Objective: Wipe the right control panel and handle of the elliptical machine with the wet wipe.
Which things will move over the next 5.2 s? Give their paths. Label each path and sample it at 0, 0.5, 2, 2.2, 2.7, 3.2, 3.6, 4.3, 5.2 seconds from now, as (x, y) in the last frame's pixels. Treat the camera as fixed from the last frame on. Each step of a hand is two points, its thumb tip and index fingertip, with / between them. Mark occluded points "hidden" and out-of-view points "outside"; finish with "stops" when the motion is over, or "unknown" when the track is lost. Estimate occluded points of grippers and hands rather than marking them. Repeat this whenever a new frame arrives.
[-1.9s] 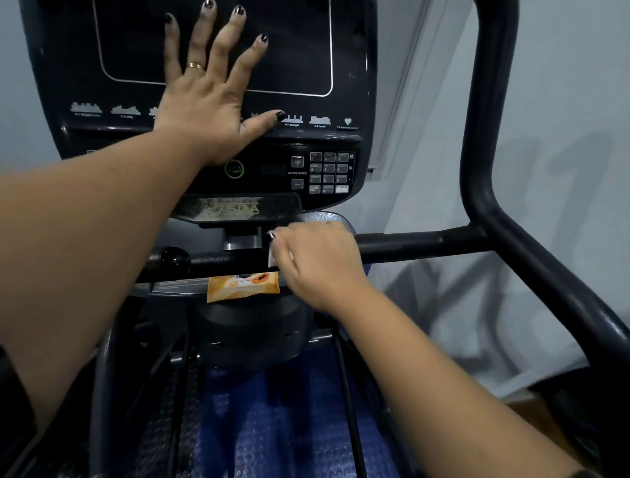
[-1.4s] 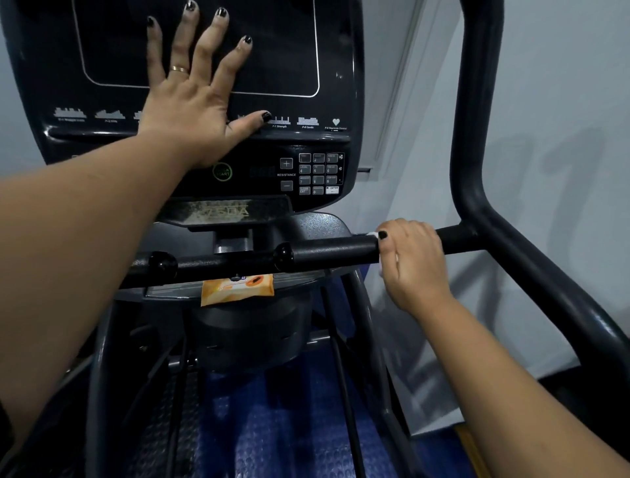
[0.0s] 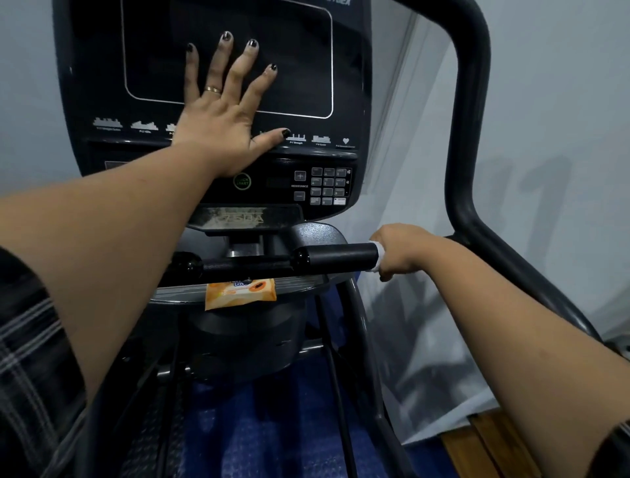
white wet wipe: (378, 256) (313, 257) (380, 252) (387, 262) (444, 291) (441, 284) (437, 254) hidden (433, 262)
left hand: (286, 127)/(267, 63) (286, 128)/(268, 63) (332, 188)/(330, 199) (325, 189)/(327, 209) (327, 187)/(323, 219) (336, 187)/(327, 221) stops
right hand: (385, 278)/(379, 264) (314, 280)/(317, 265) (386, 259)/(381, 244) (387, 277)/(394, 236) (441, 266)/(456, 275) (438, 298)/(431, 280) (422, 232)/(438, 243) (431, 223)/(449, 231) (423, 235)/(443, 238)

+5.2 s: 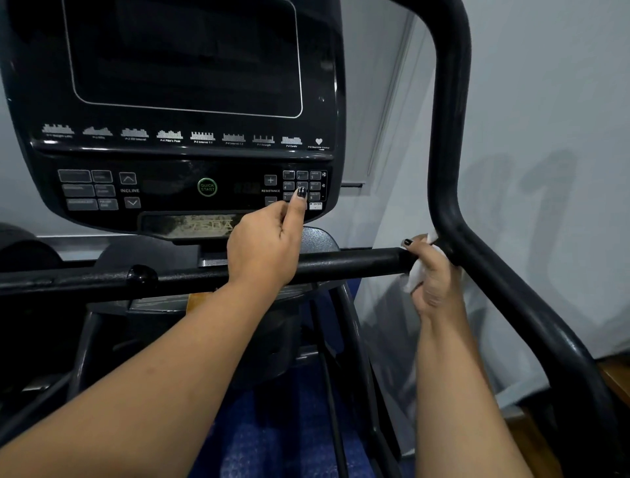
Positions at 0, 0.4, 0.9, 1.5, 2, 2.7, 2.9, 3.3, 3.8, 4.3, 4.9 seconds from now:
white wet wipe: (415, 271) (404, 262) (410, 267) (418, 273) (415, 261) (430, 275) (414, 304) (445, 233) (460, 246) (402, 262) (287, 385)
left hand: (297, 191)/(299, 229) (295, 191)/(297, 231) (293, 191)/(296, 230) (296, 191)/(298, 231) (296, 191)/(297, 231) (297, 192)/(293, 231) (295, 190)/(292, 233) (294, 192)/(294, 236) (293, 193)/(290, 237) (287, 199)/(294, 216) (278, 403)/(283, 391)
right hand: (405, 241)/(425, 244) (406, 237)/(416, 236) (416, 232)/(436, 241) (406, 243)/(421, 246) (406, 223)/(411, 234) (404, 259)/(441, 259) (388, 298)/(416, 288) (405, 255)/(395, 224) (426, 282)/(431, 241) (409, 301)/(413, 251) (304, 364)/(292, 358)

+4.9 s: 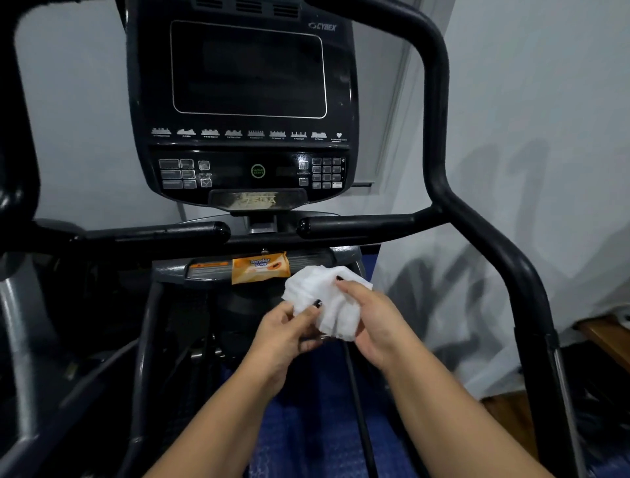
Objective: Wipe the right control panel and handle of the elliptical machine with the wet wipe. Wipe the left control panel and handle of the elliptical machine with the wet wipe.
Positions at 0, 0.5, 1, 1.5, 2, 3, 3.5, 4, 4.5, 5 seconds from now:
white wet wipe: (325, 299) (307, 328) (269, 329) (127, 334) (63, 264) (60, 237) (51, 234) (48, 235) (56, 234) (59, 238)
left hand: (320, 305)/(322, 304) (297, 307)/(296, 297) (267, 329)/(259, 315) (113, 321)/(114, 317) (43, 262)/(36, 249) (69, 220)/(68, 221) (54, 218)/(37, 232) (54, 221)/(63, 224) (55, 214)/(65, 229) (86, 221)/(85, 225)
right hand: (336, 284)/(327, 285) (319, 310)/(315, 309) (302, 308)/(302, 297) (258, 137)/(255, 136) (259, 115)/(258, 119) (255, 113)/(257, 117) (254, 113)/(256, 116) (254, 113)/(256, 116) (248, 118)/(256, 122) (231, 125)/(227, 73)

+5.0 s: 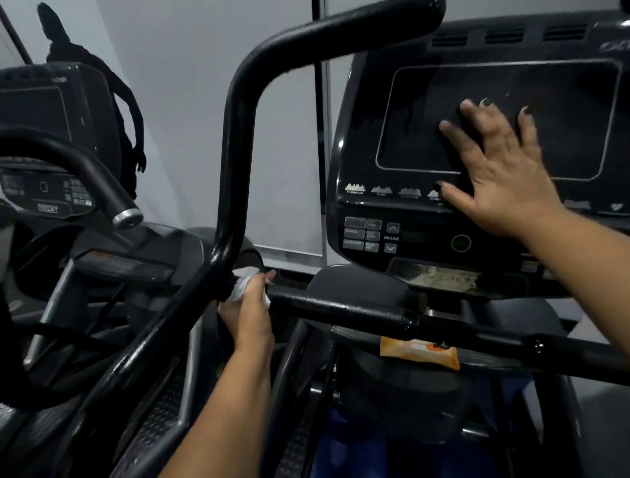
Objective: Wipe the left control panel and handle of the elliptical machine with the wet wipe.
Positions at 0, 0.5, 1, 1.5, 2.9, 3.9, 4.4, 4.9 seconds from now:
white wet wipe: (246, 285) (248, 290) (247, 288) (260, 335) (331, 329) (337, 321) (400, 307) (326, 305)
left hand: (270, 271)/(267, 274) (265, 277)/(272, 276) (257, 265)/(261, 275) (253, 324)/(253, 320) (321, 282)/(320, 310) (319, 335)/(329, 296) (387, 329)/(392, 299) (320, 308)/(318, 300)
right hand: (442, 185)/(450, 121) (443, 183)/(452, 119) (443, 182)/(452, 120) (444, 180)/(452, 119) (489, 186)/(486, 139) stops

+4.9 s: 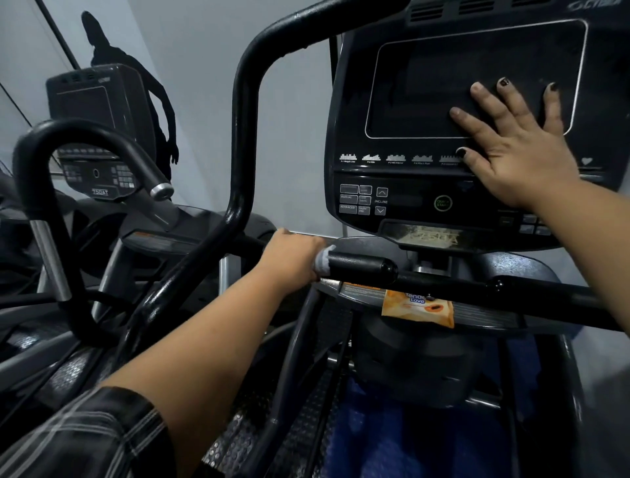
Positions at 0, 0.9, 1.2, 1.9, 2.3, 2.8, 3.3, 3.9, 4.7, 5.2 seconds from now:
white wet wipe: (323, 261) (367, 268) (317, 259) (391, 270) (388, 270) (310, 258) (385, 270) (403, 274) (418, 376) (430, 404)
left hand: (318, 263)/(316, 257) (369, 273)/(362, 261) (311, 260)/(312, 252) (386, 300)/(386, 275) (369, 276)/(370, 265) (298, 260)/(304, 252) (392, 281)/(382, 260) (415, 269)/(403, 262) (384, 313)/(448, 330) (389, 341)/(453, 355)
right hand: (465, 148)/(463, 107) (466, 147)/(463, 107) (466, 147)/(462, 107) (464, 148)/(461, 106) (466, 147)/(462, 106) (465, 146)/(463, 107) (463, 148)/(460, 106) (462, 247)/(430, 246) (440, 365)/(453, 343) (464, 399)/(455, 400)

